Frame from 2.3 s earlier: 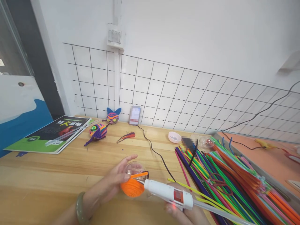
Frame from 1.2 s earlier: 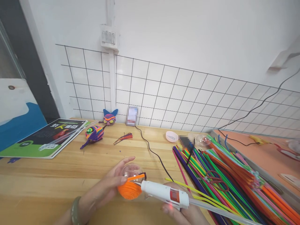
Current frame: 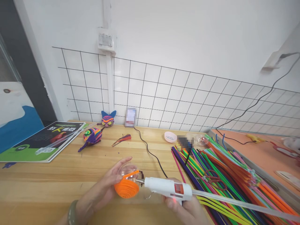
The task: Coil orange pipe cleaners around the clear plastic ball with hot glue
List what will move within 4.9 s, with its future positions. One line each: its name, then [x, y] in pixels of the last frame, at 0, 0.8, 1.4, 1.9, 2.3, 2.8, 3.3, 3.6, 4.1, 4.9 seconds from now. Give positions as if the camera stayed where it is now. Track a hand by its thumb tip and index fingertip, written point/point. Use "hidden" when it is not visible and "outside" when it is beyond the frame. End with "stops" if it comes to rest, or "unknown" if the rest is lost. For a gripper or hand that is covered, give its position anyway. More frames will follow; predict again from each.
clear plastic ball with orange coil: [127, 182] [127, 175] [138, 196] [139, 199] [139, 195] [139, 197] [137, 196] [138, 197] [143, 196] [151, 186]
white hot glue gun: [169, 189] [152, 201] [158, 191] stops
left hand: [123, 175]/[131, 159] [124, 169]/[127, 154] [133, 193]/[139, 167] [134, 192]/[141, 169] [133, 188]/[141, 169] [133, 184]/[142, 170] [124, 174]/[140, 168] [132, 182]/[141, 168] [130, 178]/[141, 169] [143, 189]/[146, 176]
right hand: [166, 198]/[160, 195] [155, 197]/[163, 207] [159, 199]/[153, 194] [158, 201]/[153, 204] [157, 197]/[151, 197] [156, 202]/[149, 194] [147, 212]/[148, 194] [145, 214]/[148, 192] [144, 211]/[153, 185] [154, 198]/[157, 176]

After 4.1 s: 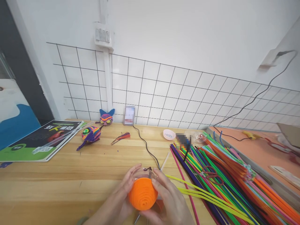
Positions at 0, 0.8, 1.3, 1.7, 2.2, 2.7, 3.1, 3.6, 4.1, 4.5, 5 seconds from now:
clear plastic ball with orange coil: [143, 193] [151, 183] [149, 188] [145, 194] [142, 196] [141, 198] [141, 193] [128, 172] [125, 169] [126, 171] [127, 173]
white hot glue gun: [157, 187] [157, 187] [157, 187] hidden hidden hidden hidden [155, 196] [152, 191] [165, 171] [165, 174]
left hand: [130, 175]/[140, 166] [143, 186]/[145, 173] [142, 192]/[145, 174] [134, 180]/[142, 174] [138, 186]/[141, 173] [140, 189]/[142, 175] [140, 186]/[143, 171] [124, 164]/[131, 160] [121, 160]/[126, 158] [124, 163]/[127, 156] [126, 166]/[130, 156]
right hand: [144, 207]/[152, 182] [154, 194]/[156, 173] [151, 204]/[152, 174] [149, 204]/[152, 180] [147, 201]/[144, 189] [145, 200]/[142, 189] [144, 204]/[146, 180] [159, 183]/[164, 189] [156, 196]/[161, 202] [166, 174]/[163, 180] [167, 182]/[159, 179]

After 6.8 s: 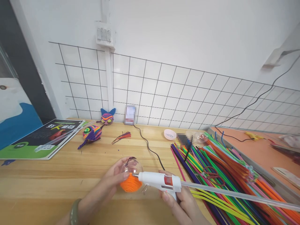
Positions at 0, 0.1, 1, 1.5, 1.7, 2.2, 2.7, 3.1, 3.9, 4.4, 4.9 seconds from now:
clear plastic ball with orange coil: [131, 176] [131, 176] [131, 176] [131, 176] [131, 175] [129, 171] [122, 162] [127, 168] [132, 176] [136, 183] [129, 170]
white hot glue gun: [162, 182] [162, 182] [162, 182] [165, 171] [167, 167] [164, 166] [153, 182] stops
left hand: [130, 171]/[133, 159] [130, 171]/[133, 159] [130, 171]/[133, 158] [129, 173]/[133, 158] [129, 172]/[133, 158] [127, 166]/[129, 154] [119, 155]/[118, 149] [125, 163]/[123, 151] [134, 183]/[130, 158] [136, 192]/[134, 163] [129, 165]/[123, 151]
right hand: [163, 195]/[158, 176] [163, 195]/[158, 176] [162, 195]/[157, 179] [169, 176]/[162, 186] [170, 169]/[163, 184] [166, 163]/[164, 177] [154, 180]/[158, 191] [159, 177]/[159, 184] [159, 185]/[149, 172] [160, 184]/[150, 169] [181, 177]/[178, 180]

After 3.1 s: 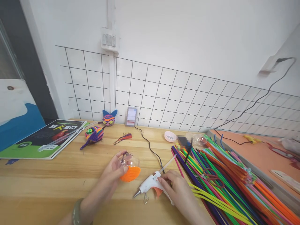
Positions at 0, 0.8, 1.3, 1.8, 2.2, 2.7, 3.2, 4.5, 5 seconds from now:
clear plastic ball with orange coil: [130, 168] [135, 176] [138, 183] [131, 170] [131, 171] [131, 171] [132, 172] stops
left hand: [128, 163]/[126, 151] [136, 183]/[132, 159] [138, 192]/[136, 163] [132, 165]/[125, 152] [129, 163]/[126, 153] [130, 164]/[127, 154] [130, 165]/[127, 155] [132, 166]/[129, 156] [133, 167]/[130, 156]
right hand: [160, 178]/[160, 185] [160, 185]/[151, 173] [161, 184]/[152, 169] [181, 179]/[178, 182] [179, 178]/[176, 180] [189, 168]/[187, 167] [194, 172]/[196, 169] [193, 170]/[195, 168] [195, 170]/[198, 167]

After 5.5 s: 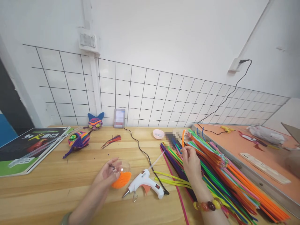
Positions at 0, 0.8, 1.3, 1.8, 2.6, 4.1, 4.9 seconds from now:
clear plastic ball with orange coil: [120, 175] [123, 178] [124, 180] [124, 180] [124, 180] [131, 189] [133, 194]
orange pipe cleaner: [184, 147] [165, 160] [153, 172] [159, 170] [155, 183] [155, 189] [155, 190]
left hand: [120, 169]/[118, 159] [120, 171]/[120, 161] [121, 173]/[122, 161] [121, 172]/[121, 161] [122, 174]/[121, 162] [127, 187]/[128, 166] [129, 198]/[131, 167]
right hand: [183, 149]/[182, 150] [163, 162]/[156, 157] [155, 175]/[147, 170] [159, 171]/[152, 160] [151, 184]/[142, 183] [137, 209]/[142, 174] [137, 206]/[140, 174]

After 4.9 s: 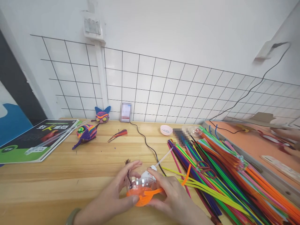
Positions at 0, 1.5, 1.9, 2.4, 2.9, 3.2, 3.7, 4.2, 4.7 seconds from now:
clear plastic ball with orange coil: [140, 191] [142, 185] [143, 185] [142, 186] [142, 186] [140, 185] [140, 185] [141, 186] [131, 169]
orange pipe cleaner: [164, 189] [164, 187] [163, 187] [164, 187] [164, 186] [163, 185] [163, 185] [163, 185] [163, 154]
left hand: [136, 195]/[138, 163] [137, 183]/[130, 152] [136, 182]/[132, 154] [135, 184]/[139, 161] [135, 183]/[136, 160] [135, 182]/[136, 160] [136, 183]/[137, 161] [136, 183]/[136, 162] [128, 164]/[125, 152]
right hand: [144, 203]/[148, 171] [145, 198]/[146, 166] [146, 201]/[145, 168] [147, 202]/[147, 169] [149, 196]/[150, 169] [155, 183]/[151, 187] [156, 185]/[149, 187] [155, 185]/[149, 188] [170, 161]/[164, 158]

